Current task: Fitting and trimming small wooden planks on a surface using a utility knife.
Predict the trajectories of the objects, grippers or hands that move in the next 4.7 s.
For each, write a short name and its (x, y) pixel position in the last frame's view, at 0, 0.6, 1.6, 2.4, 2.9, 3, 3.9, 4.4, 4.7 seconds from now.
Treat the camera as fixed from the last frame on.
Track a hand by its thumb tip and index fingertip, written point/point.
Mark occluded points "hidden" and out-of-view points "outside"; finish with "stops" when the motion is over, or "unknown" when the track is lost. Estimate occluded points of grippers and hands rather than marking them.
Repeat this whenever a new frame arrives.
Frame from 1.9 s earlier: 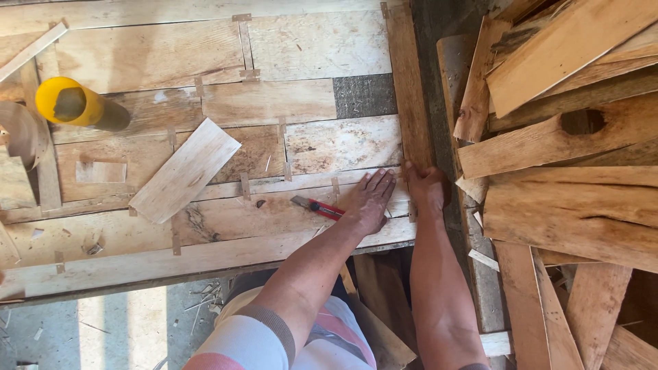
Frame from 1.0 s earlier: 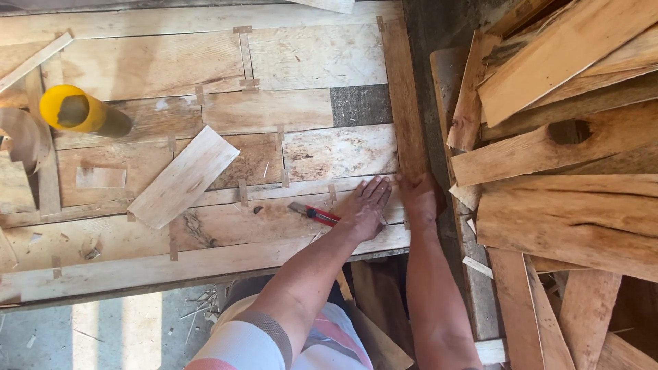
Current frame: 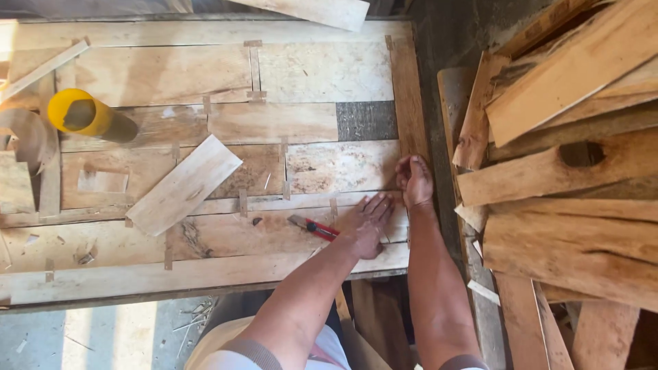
pale rectangular wood veneer piece: (184, 185) (184, 185) (184, 185) (184, 185) (184, 185) (184, 185) (197, 201) (192, 194) (266, 159)
left hand: (383, 248)/(392, 202) (385, 257)/(396, 204) (155, 329)/(114, 292) (125, 332)/(98, 291) (137, 287)/(131, 275) (139, 269)/(133, 260) (171, 236)/(171, 231) (162, 220)/(156, 210) (227, 170)/(222, 162)
right hand: (414, 158)/(404, 167) (363, 325)/(365, 321) outside outside (323, 303)/(327, 281) (317, 284)/(321, 260) (260, 271)/(267, 255) (291, 269)/(302, 246) (311, 264)/(322, 244)

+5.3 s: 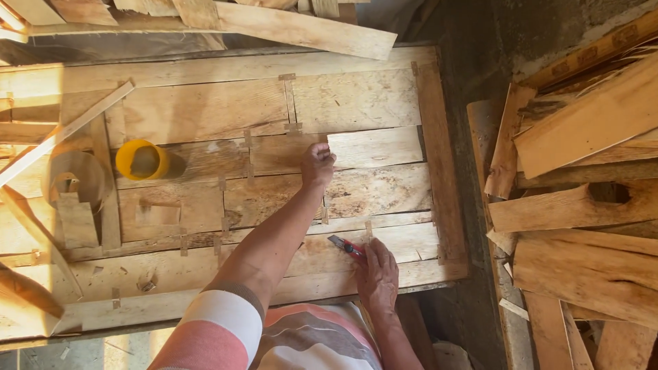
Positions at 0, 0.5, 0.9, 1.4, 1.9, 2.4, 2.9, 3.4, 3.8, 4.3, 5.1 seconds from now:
red utility knife: (352, 249) (352, 244) (352, 245) (418, 190) (435, 140) (433, 140) (433, 139) (435, 137) (436, 138) (392, 143) (372, 141)
left hand: (334, 156)/(329, 146) (340, 154)/(335, 145) (340, 155)/(332, 145) (340, 156)/(333, 147) (340, 155)/(333, 147) (341, 154)/(329, 140) (357, 162)/(361, 147) (359, 166)/(364, 147) (358, 164)/(363, 147) (360, 162)/(360, 145) (353, 160)/(361, 143)
right hand: (357, 266)/(368, 244) (357, 261)/(368, 241) (365, 260)/(366, 241) (415, 197)/(417, 201) (420, 150)/(430, 153) (418, 149)/(430, 153) (416, 148)/(433, 152) (418, 145)/(429, 156) (425, 147)/(428, 151) (395, 154)/(394, 155) (376, 160)/(378, 140)

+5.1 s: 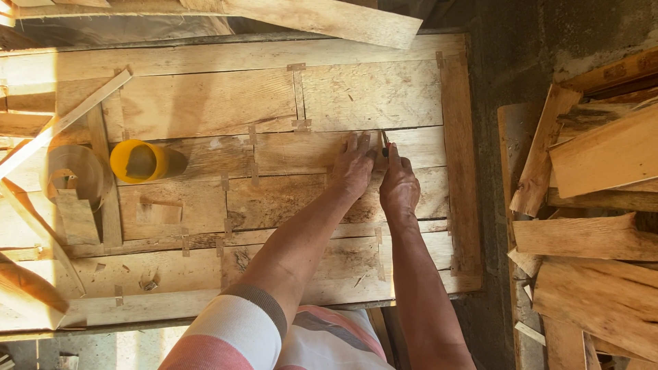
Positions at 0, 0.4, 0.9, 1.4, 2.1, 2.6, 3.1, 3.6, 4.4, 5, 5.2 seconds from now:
red utility knife: (388, 150) (388, 150) (387, 150) (389, 161) (388, 182) (390, 189) (394, 193) (392, 186) (386, 147) (386, 153) (386, 157)
left hand: (365, 166)/(376, 146) (367, 165)/(374, 147) (365, 167)/(370, 154) (364, 166)/(371, 152) (361, 168)/(371, 150) (364, 167)/(372, 149) (360, 157)/(373, 144) (366, 153)/(368, 145) (362, 163)/(362, 164) stops
right hand: (391, 168)/(395, 146) (391, 169)/(394, 146) (393, 163)/(392, 144) (394, 173)/(394, 155) (396, 197)/(394, 178) (398, 212)/(397, 184) (396, 211)/(402, 193) (395, 201)/(401, 182) (393, 161)/(393, 142) (390, 165)/(390, 145) (392, 172)/(392, 154)

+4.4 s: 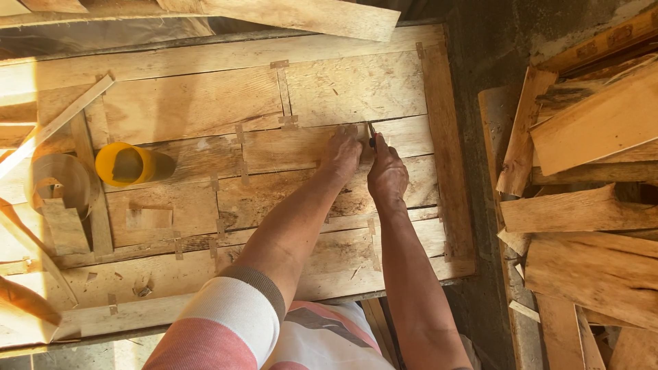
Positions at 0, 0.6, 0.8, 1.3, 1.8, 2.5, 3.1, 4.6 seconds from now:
pale rectangular wood veneer piece: (385, 140) (382, 140) (382, 139) (381, 141) (382, 141) (380, 150) (333, 147) (287, 190)
red utility knife: (374, 141) (375, 146) (375, 150) (377, 165) (381, 181) (388, 212) (381, 204) (322, 156)
left hand: (352, 158)/(352, 159) (353, 157)/(354, 158) (358, 153)/(356, 157) (363, 146)/(359, 151) (356, 152)/(359, 147) (354, 176)/(359, 136) (341, 182)/(339, 172) (296, 208)/(292, 178)
right hand: (382, 154)/(381, 135) (379, 157)/(378, 138) (382, 164)/(380, 147) (386, 181)/(385, 164) (389, 206)/(386, 179) (383, 224)/(389, 209) (363, 208)/(371, 199) (322, 166)/(337, 159)

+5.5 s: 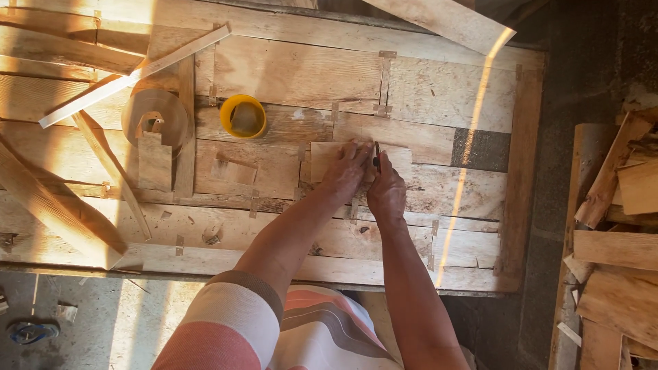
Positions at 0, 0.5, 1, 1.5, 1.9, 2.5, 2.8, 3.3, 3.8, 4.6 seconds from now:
red utility knife: (377, 160) (377, 157) (373, 157) (375, 164) (375, 172) (371, 196) (372, 199) (374, 161) (375, 160) (373, 153)
right hand: (377, 171)/(383, 151) (378, 170)/(381, 148) (373, 169)/(378, 145) (376, 175)/(377, 153) (376, 185)/(377, 163) (372, 211)/(375, 188) (374, 212)/(380, 190) (376, 175)/(380, 151) (376, 173)/(381, 151) (377, 166)/(376, 149)

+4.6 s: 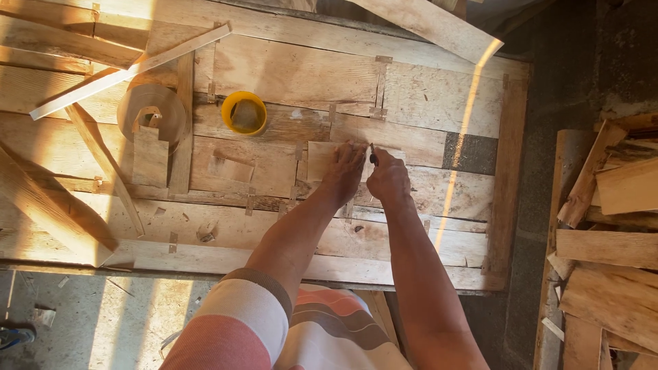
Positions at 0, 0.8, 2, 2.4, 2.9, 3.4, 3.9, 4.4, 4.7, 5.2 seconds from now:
pale rectangular wood veneer piece: (356, 164) (357, 161) (360, 168) (358, 169) (357, 170) (357, 170) (357, 168) (362, 168) (361, 168) (363, 176)
red utility knife: (373, 157) (371, 189) (372, 210) (380, 190) (375, 169) (374, 168) (375, 177) (375, 208) (374, 226) (379, 249)
left hand: (354, 174)/(364, 150) (363, 176)/(365, 156) (357, 189)/(366, 160) (354, 185)/(365, 159) (354, 184)/(368, 157) (354, 183)/(366, 157) (354, 180)/(366, 159) (356, 183)/(370, 158) (356, 178)/(369, 157) (360, 170)/(374, 158)
right hand: (377, 169)/(376, 153) (375, 201)/(374, 179) (373, 226)/(376, 202) (378, 204)/(385, 182) (376, 180)/(380, 160) (375, 178)/(379, 158) (376, 189)/(375, 170) (378, 218)/(378, 197) (377, 237)/(382, 228) (397, 226)/(412, 218)

